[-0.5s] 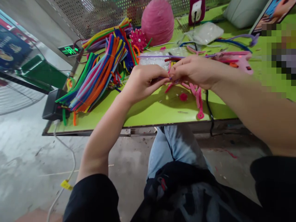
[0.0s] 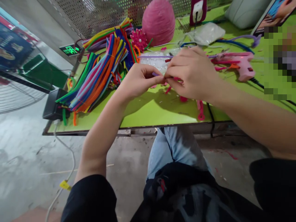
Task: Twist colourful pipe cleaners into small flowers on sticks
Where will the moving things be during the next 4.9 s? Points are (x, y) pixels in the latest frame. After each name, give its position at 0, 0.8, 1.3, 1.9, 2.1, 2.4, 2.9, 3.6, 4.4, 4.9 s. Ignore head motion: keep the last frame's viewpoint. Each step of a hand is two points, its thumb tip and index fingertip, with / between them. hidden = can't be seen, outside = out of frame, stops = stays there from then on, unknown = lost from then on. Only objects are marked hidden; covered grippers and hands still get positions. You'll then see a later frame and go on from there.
small purple pipe cleaner piece: (164, 76) (168, 76) (166, 76) (166, 74) (167, 76) (165, 71) (164, 73) (168, 71) (168, 70) (167, 73)
left hand: (166, 79)/(162, 83) (168, 78)/(166, 81) (167, 76)/(165, 80) (168, 73)/(161, 77) (168, 75)/(164, 79) (166, 72)/(161, 77) (170, 72)/(161, 80) (166, 71)/(163, 75) (171, 69)/(161, 76) (169, 75)/(162, 77)
right hand: (165, 78)/(165, 82) (166, 79)/(168, 82) (164, 77)/(168, 83) (161, 75)/(168, 79) (162, 79)/(169, 82) (165, 74)/(167, 78) (164, 77)/(168, 81) (163, 70)/(171, 76) (165, 73)/(172, 75) (162, 73)/(172, 77)

